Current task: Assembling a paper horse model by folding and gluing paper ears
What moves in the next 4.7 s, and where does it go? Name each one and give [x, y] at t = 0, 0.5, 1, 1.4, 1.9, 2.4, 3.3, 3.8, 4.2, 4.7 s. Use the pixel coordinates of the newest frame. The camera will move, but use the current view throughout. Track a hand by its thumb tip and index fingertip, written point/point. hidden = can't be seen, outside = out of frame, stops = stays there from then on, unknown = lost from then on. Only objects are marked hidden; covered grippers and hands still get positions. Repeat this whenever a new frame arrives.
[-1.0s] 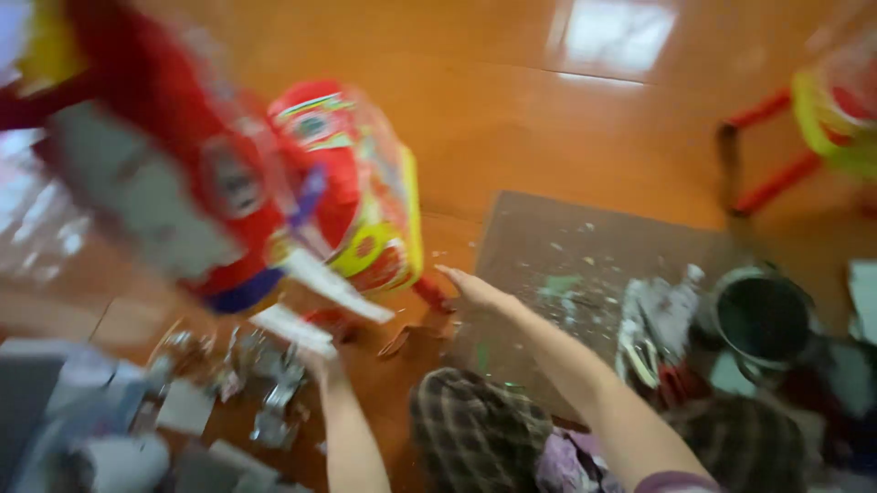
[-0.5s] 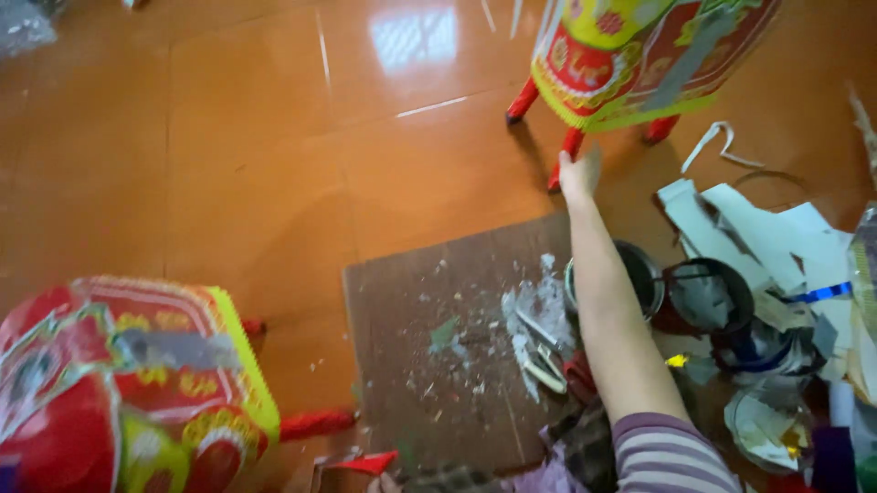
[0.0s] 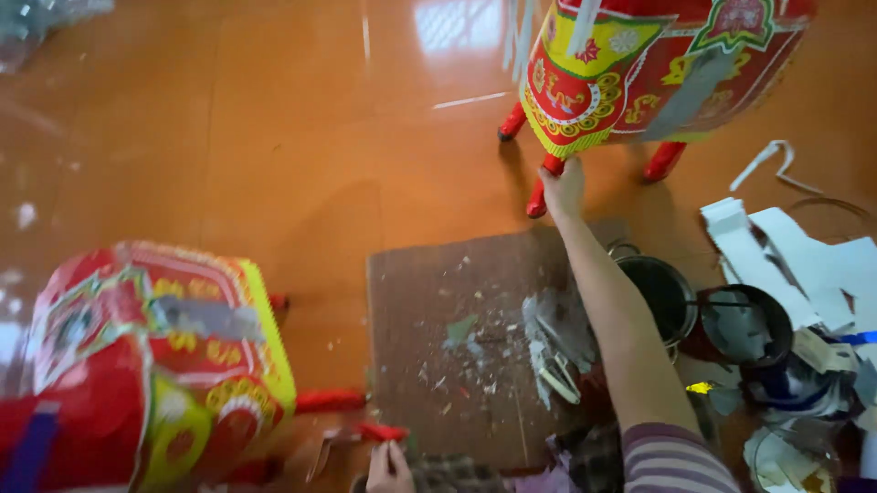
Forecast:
red and yellow paper horse: [644, 68] [470, 170] [472, 182] [450, 219] stops
red paper ear: [381, 433] [384, 427] [403, 408] [500, 386] [377, 491] [179, 170] [221, 169] [226, 168] [238, 159] [219, 178]
red paper ear: [386, 433] [388, 427] [405, 409] [509, 385] [659, 275] [454, 79] [466, 113] [489, 88] [477, 116] [468, 113]
left hand: [394, 447]/[394, 443] [400, 440]/[398, 433] [424, 435]/[422, 429] [506, 434]/[509, 416] outside [271, 217]/[173, 162] [300, 226]/[242, 152] [325, 252]/[318, 140] [333, 240]/[338, 159] [332, 232]/[312, 165]
right hand: [539, 167]/[555, 157] [507, 270]/[506, 258] [533, 307]/[535, 299] [522, 435]/[504, 414] [625, 336]/[638, 320] [438, 190]/[437, 171] [497, 248]/[432, 195] [528, 222]/[459, 179] [493, 244]/[469, 200] [497, 253]/[463, 209]

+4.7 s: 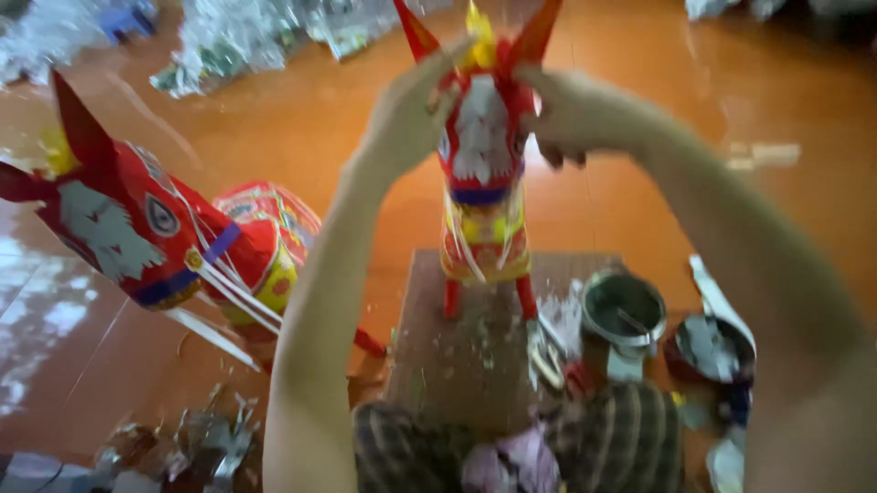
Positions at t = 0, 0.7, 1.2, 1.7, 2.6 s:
left hand: [450, 88]/[465, 31] [471, 83]/[454, 25] [449, 56]/[448, 10] [505, 53]/[498, 68] [501, 400]/[509, 381]
right hand: [533, 118]/[518, 98] [540, 124]/[535, 102] [542, 125]/[525, 90] [559, 105]/[542, 108] outside

